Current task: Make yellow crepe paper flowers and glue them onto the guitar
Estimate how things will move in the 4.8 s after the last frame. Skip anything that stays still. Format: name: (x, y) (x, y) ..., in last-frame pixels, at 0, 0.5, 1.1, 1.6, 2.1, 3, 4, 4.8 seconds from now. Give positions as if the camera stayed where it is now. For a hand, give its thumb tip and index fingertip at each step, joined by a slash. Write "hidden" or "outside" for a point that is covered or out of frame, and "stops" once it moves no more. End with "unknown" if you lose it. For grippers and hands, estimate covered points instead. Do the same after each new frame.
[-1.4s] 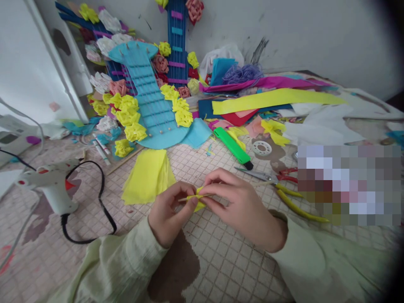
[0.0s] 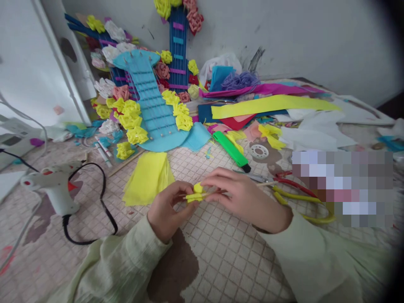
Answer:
yellow crepe paper flower: (196, 194) (201, 196) (202, 206) (202, 205) (197, 223) (196, 211) (189, 207) (187, 203)
thin wooden skewer: (234, 189) (242, 172) (233, 195) (232, 193) (222, 212) (219, 204) (215, 204) (220, 194)
left hand: (198, 202)/(194, 198) (198, 202)/(195, 185) (195, 213)/(201, 200) (196, 214)/(205, 196) (210, 236)/(199, 218) (203, 218)/(198, 215) (197, 210)/(193, 212) (193, 202)/(194, 201)
right hand: (207, 196)/(200, 190) (220, 182)/(216, 174) (209, 209)/(199, 199) (209, 206)/(205, 200) (205, 222)/(206, 216) (203, 217)/(192, 196) (200, 214)/(191, 200) (207, 200)/(201, 199)

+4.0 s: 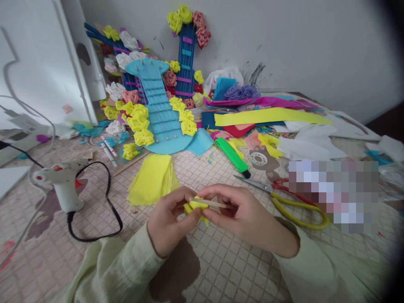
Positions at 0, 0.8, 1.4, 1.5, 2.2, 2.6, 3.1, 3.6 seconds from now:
yellow crepe paper flower: (196, 207) (193, 203) (194, 205) (193, 204) (197, 206) (199, 206) (199, 203) (199, 199)
thin wooden skewer: (220, 205) (224, 196) (227, 195) (227, 196) (232, 194) stops
left hand: (203, 210)/(199, 212) (199, 203)/(198, 202) (200, 203)/(201, 202) (200, 203)/(201, 202) (201, 205)/(204, 204) (201, 205)/(206, 203) (200, 203)/(203, 201) (202, 204)/(199, 203)
right hand: (206, 213)/(198, 200) (212, 200)/(206, 200) (214, 201)/(198, 199) (214, 200)/(199, 200) (207, 204)/(201, 199) (208, 200)/(202, 197) (208, 200)/(202, 191) (208, 200)/(205, 193)

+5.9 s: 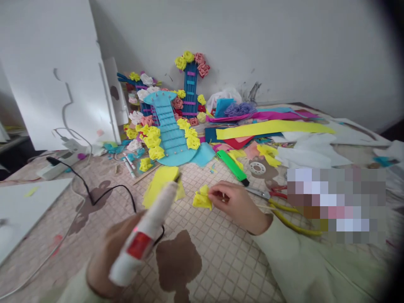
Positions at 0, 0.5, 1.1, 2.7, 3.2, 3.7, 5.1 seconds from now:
white hot glue gun: (145, 234) (187, 239) (190, 239) (89, 182) (90, 188) stops
left hand: (150, 233)/(153, 219) (175, 250)/(184, 230) (184, 251)/(185, 242) (105, 192)/(102, 191) (103, 197)/(90, 195) (184, 202)/(182, 190) (211, 211)/(205, 200)

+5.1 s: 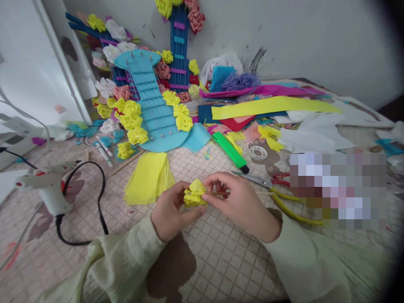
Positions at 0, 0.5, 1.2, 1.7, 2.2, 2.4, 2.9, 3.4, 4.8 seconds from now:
yellow crepe paper flower: (195, 194) (196, 195) (190, 192) (196, 199) (197, 201) (197, 203) (196, 201) (197, 196) (199, 206)
thin wooden skewer: (222, 194) (220, 195) (237, 182) (224, 189) (223, 192) (221, 193) (220, 194) (222, 188) (220, 194)
left hand: (207, 209)/(199, 194) (205, 205)/(201, 197) (192, 188)/(194, 190) (199, 194)/(199, 194) (201, 199)/(198, 197) (202, 201)/(197, 196) (199, 199)/(198, 196) stops
right hand: (206, 195)/(204, 188) (204, 199)/(206, 192) (220, 186)/(218, 183) (206, 191)/(206, 191) (205, 194)/(205, 194) (202, 198)/(202, 196) (203, 198)/(202, 196) (206, 192)/(204, 191) (203, 196)/(197, 197)

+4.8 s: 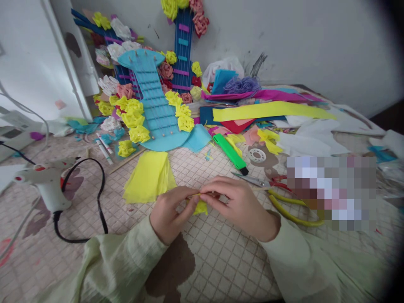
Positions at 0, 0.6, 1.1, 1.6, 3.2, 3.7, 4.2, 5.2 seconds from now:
white hot glue gun: (48, 182) (48, 182) (48, 182) (48, 182) outside (167, 241) (189, 235) (192, 236)
yellow crepe paper flower: (200, 205) (200, 207) (200, 205) (200, 203) (200, 197) (205, 190) stops
thin wooden skewer: (221, 194) (228, 193) (227, 191) (228, 194) (224, 190) (228, 183) stops
left hand: (199, 198)/(205, 197) (198, 198)/(200, 201) (196, 200)/(199, 199) (197, 198)/(200, 198) outside/(5, 184) (161, 255)/(169, 233) (174, 253)/(177, 235) (173, 252)/(173, 241)
right hand: (204, 195)/(198, 197) (205, 196)/(200, 196) (202, 198)/(199, 199) (204, 198)/(200, 202) (211, 190)/(206, 197) (214, 181)/(210, 189) stops

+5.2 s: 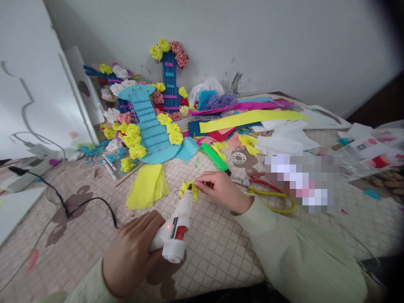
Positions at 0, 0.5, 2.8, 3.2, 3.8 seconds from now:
white hot glue gun: (178, 226) (177, 225) (73, 195) stops
yellow crepe paper flower: (189, 189) (190, 190) (188, 191) (189, 188) (185, 197)
left hand: (164, 241)/(165, 234) (166, 240)/(162, 236) (175, 194)/(176, 190) (176, 192)/(171, 179) (188, 198)/(188, 194)

